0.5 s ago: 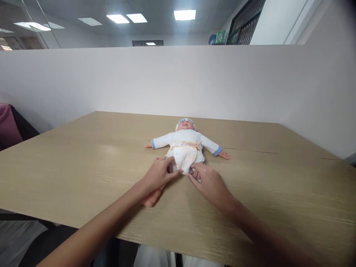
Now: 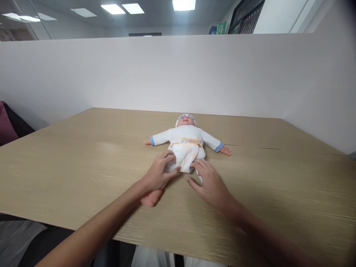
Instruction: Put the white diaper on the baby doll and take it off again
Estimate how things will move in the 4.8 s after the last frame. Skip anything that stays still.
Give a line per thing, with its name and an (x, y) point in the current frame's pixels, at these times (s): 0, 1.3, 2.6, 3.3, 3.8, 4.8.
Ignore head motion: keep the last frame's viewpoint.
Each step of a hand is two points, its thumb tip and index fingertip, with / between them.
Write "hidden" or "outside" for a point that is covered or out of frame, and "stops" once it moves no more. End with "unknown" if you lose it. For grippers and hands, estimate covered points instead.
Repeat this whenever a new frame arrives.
baby doll in white suit: (185, 141) (185, 141) (185, 141) (185, 141) (186, 144) outside
white diaper: (186, 155) (185, 157) (185, 158) (186, 157) (186, 157) outside
left hand: (181, 167)/(176, 169) (181, 166)/(174, 162) (178, 158)/(175, 162) (169, 165)/(171, 155) (166, 142)/(162, 135) outside
right hand: (188, 176)/(189, 173) (191, 168)/(194, 171) (194, 165)/(197, 166) (203, 171)/(202, 155) (208, 144)/(210, 135) (253, 201)/(237, 184)

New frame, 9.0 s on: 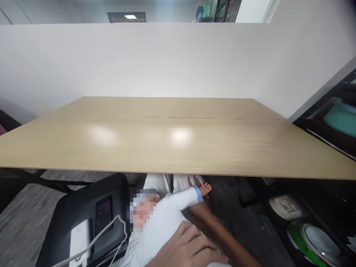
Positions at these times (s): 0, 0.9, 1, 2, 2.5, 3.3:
baby doll in white suit: (167, 234) (169, 234) (167, 236) (168, 251) (203, 259) (184, 158)

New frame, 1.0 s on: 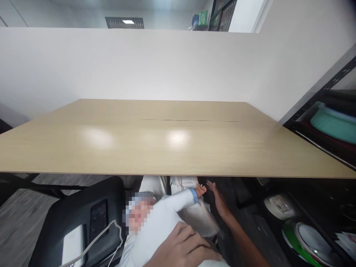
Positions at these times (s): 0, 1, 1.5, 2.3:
baby doll in white suit: (163, 236) (164, 251) (198, 256) (180, 160)
right hand: (210, 183)/(206, 181) (181, 211)/(175, 208) (240, 216)/(227, 202) (201, 147)/(202, 144)

